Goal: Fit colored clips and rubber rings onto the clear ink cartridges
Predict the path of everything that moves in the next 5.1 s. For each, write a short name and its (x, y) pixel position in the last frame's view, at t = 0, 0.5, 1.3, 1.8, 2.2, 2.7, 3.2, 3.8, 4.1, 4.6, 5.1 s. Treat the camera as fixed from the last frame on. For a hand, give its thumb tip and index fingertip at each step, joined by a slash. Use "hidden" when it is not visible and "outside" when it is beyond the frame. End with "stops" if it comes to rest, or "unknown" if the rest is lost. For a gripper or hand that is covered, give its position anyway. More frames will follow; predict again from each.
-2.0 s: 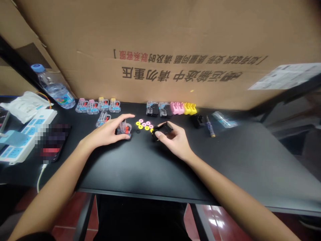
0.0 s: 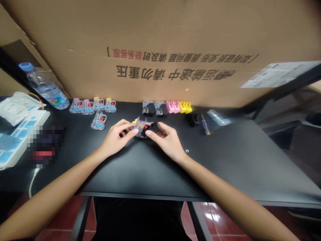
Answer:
black plastic clip: (151, 129) (148, 127) (150, 123) (133, 125) (124, 124) (126, 121) (136, 117) (140, 110) stops
clear ink cartridge: (141, 127) (137, 123) (138, 119) (128, 118) (118, 119) (121, 116) (130, 111) (135, 108) stops
clear ink cartridge: (99, 121) (99, 121) (99, 121) (99, 121) (99, 121) (99, 121) (99, 121) (99, 121) (99, 121) (103, 121) (108, 120)
left hand: (138, 131)/(139, 126) (138, 129)/(139, 128) (138, 129)/(131, 114) (132, 128)/(121, 105) (122, 124)/(122, 119) (125, 126)/(127, 124) (134, 133)/(136, 118) (130, 130)/(135, 120) (129, 130)/(133, 120) (110, 117)/(109, 119) (120, 126)/(116, 129)
right hand: (146, 132)/(145, 127) (156, 128)/(152, 116) (153, 125)/(157, 117) (148, 130)/(148, 120) (146, 134)/(143, 122) (135, 147)/(132, 126) (137, 149)/(135, 127) (135, 136)/(132, 119) (136, 135)/(133, 117) (151, 122)/(149, 108) (189, 117)/(191, 118)

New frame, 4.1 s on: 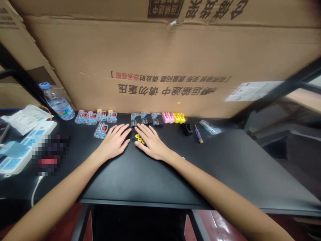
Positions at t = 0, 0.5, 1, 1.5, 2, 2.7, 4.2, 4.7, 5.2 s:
clear ink cartridge: (101, 131) (107, 129) (111, 129) (116, 135) (116, 135) (119, 132) stops
black plastic clip: (187, 129) (187, 129) (186, 126) (168, 126) (161, 128) (138, 143) (126, 132) (128, 135) (134, 142)
left hand: (129, 139)/(133, 130) (112, 126)/(111, 129) (121, 135)/(117, 138) (119, 129)/(118, 121) (116, 128)/(116, 129) (140, 153)/(141, 134) (128, 138)/(128, 122) (129, 140)/(131, 126) (135, 148)/(139, 131)
right hand: (135, 143)/(133, 127) (149, 131)/(147, 119) (183, 127)/(185, 128) (169, 124)/(168, 125) (161, 127)/(160, 126) (141, 138)/(139, 139) (136, 150)/(132, 146) (136, 152)/(133, 152) (142, 140)/(140, 138)

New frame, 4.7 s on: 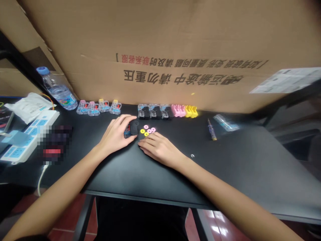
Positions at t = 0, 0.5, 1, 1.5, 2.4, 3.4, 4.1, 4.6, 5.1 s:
clear ink cartridge: (127, 131) (127, 131) (127, 131) (127, 131) (128, 129) (133, 127) (139, 125) (141, 128) (142, 127)
black plastic clip: (133, 128) (141, 136) (144, 139) (141, 133) (158, 124) (156, 124) (158, 127) (155, 131) (154, 133)
left hand: (134, 133)/(137, 118) (140, 142)/(146, 124) (141, 145)/(150, 127) (145, 142)/(145, 124) (133, 131)/(130, 114) (139, 138)/(139, 113) (142, 133)/(140, 125) (144, 135)/(142, 126) (144, 138)/(142, 126)
right hand: (141, 147)/(138, 146) (149, 135)/(147, 132) (147, 135)/(150, 132) (148, 137)/(147, 125) (155, 127)/(155, 121) (151, 132)/(154, 119) (152, 132)/(155, 124) (150, 134)/(153, 128) (148, 137)/(153, 133)

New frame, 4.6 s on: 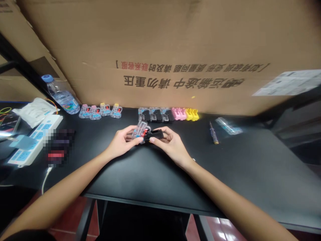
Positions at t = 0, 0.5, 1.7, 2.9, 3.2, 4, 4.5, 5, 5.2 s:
clear ink cartridge: (141, 132) (142, 131) (144, 148) (141, 126) stops
black plastic clip: (154, 136) (154, 137) (149, 141) (150, 131) (148, 136) (150, 131) (152, 129) (149, 132) (152, 131)
left hand: (144, 139)/(143, 130) (144, 142)/(143, 130) (140, 142)/(146, 134) (140, 136)/(135, 141) (141, 137)/(137, 140) (138, 134)/(135, 137) (139, 134)/(134, 140) (141, 137)/(137, 141) (139, 136)/(134, 142)
right hand: (150, 139)/(153, 133) (148, 141)/(153, 137) (154, 133)/(149, 132) (152, 135)/(154, 137) (149, 139)/(152, 141) (154, 133)/(155, 135) (156, 130)/(156, 135) (150, 137)/(152, 137) (157, 131)/(156, 134)

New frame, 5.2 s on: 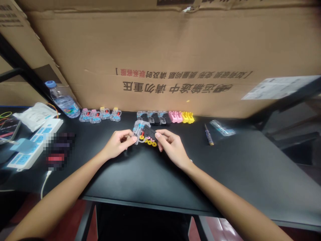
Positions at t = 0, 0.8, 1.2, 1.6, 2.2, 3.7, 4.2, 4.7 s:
clear ink cartridge: (140, 129) (139, 149) (140, 148) (138, 136) (139, 133) (128, 119) (126, 114) (126, 114)
black plastic clip: (149, 133) (146, 143) (147, 142) (144, 143) (145, 139) (131, 123) (129, 117) (129, 117)
clear cartridge with yellow cap: (116, 114) (116, 114) (116, 114) (116, 114) (116, 114) (116, 114) (116, 114) (115, 125)
left hand: (138, 137)/(133, 144) (133, 144)/(140, 138) (133, 143)/(139, 138) (142, 148)/(137, 145) (142, 143)/(137, 146) (127, 135)/(130, 128) (123, 130)/(122, 117) (122, 129)/(123, 127)
right hand: (155, 132)/(154, 136) (149, 145)/(148, 138) (151, 144)/(148, 138) (147, 147)/(146, 142) (147, 143)/(150, 144) (146, 145)/(142, 147) (155, 135)/(151, 135) (187, 121)/(186, 113)

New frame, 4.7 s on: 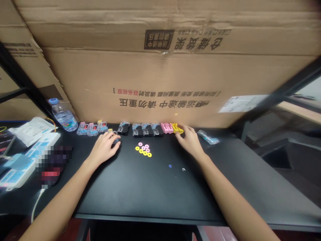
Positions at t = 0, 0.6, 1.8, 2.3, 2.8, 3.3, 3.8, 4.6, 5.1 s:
clear cartridge with yellow cap: (113, 137) (114, 142) hidden hidden hidden (112, 143) stops
yellow plastic clip: (176, 128) (177, 136) (175, 138) (175, 138) (169, 134) (138, 150) (134, 149) (135, 151) (137, 153)
left hand: (119, 141)/(120, 138) (123, 145)/(124, 147) (127, 148)/(128, 135) (120, 141)/(123, 138) (125, 143)/(128, 138) (141, 160)/(141, 140) (137, 156)/(137, 141) (138, 159)/(139, 143) (139, 162)/(140, 145)
right hand: (177, 132)/(175, 125) (176, 135)/(174, 131) (149, 144)/(147, 134) (174, 133)/(177, 133) (169, 134)/(171, 135) (140, 147)/(140, 149) (148, 150)/(150, 149) (150, 154)/(150, 156) (147, 148)/(146, 151)

